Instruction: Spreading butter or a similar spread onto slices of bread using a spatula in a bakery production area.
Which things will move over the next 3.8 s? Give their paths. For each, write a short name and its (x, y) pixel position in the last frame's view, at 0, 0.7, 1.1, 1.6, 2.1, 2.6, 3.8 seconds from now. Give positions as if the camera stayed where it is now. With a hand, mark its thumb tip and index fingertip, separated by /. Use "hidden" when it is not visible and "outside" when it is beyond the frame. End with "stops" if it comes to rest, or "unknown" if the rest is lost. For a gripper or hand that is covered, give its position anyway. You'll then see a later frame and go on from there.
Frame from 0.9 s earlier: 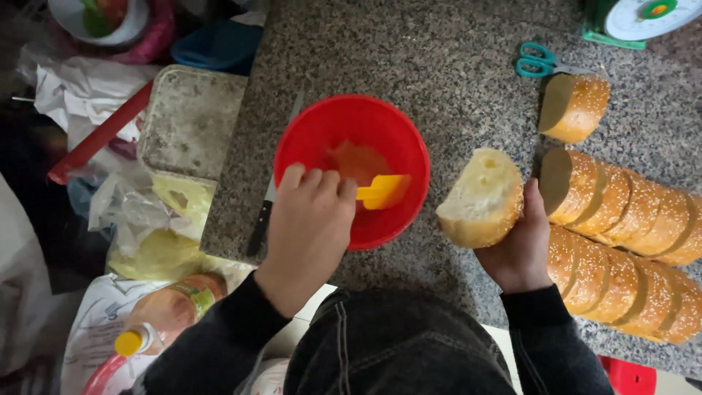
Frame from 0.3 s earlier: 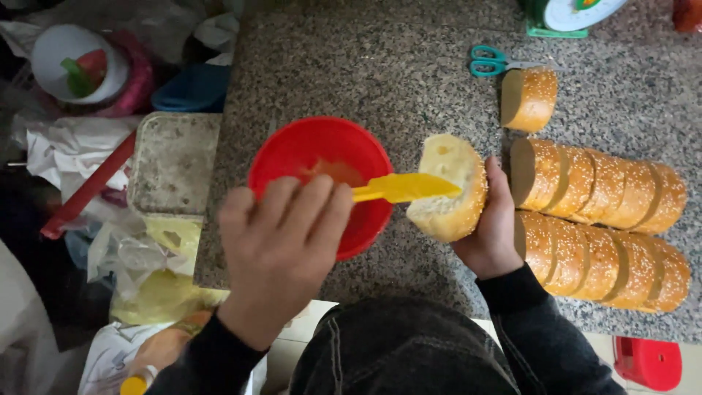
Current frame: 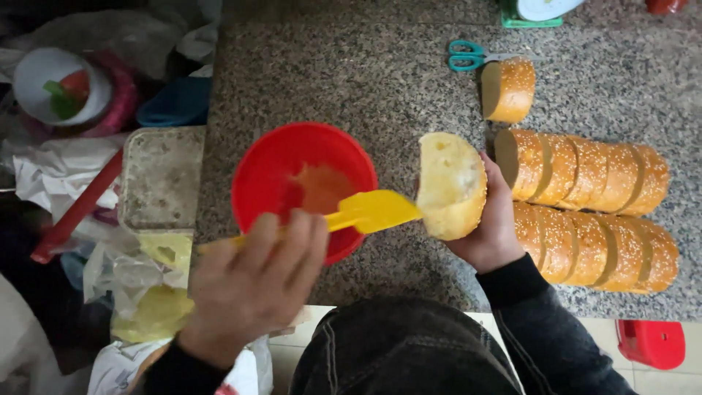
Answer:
yellow spatula: (329, 222) (414, 226) (354, 197) (394, 186) (382, 211) (330, 221) (304, 202)
sesame bread slice: (451, 187) (436, 248) (472, 238) (558, 208) (570, 90) (561, 91) (551, 102)
left hand: (310, 237)/(321, 218) (414, 214)/(368, 214) (346, 197)/(332, 187) (380, 195)/(364, 188) (372, 215)/(353, 216) (324, 229)/(310, 242) (188, 171)/(196, 152)
right hand: (482, 153)/(439, 156) (428, 187)/(406, 206) (474, 179)/(443, 194) (568, 163)/(518, 173) (580, 60)/(572, 67) (575, 50)/(572, 51) (405, 163)/(369, 194)

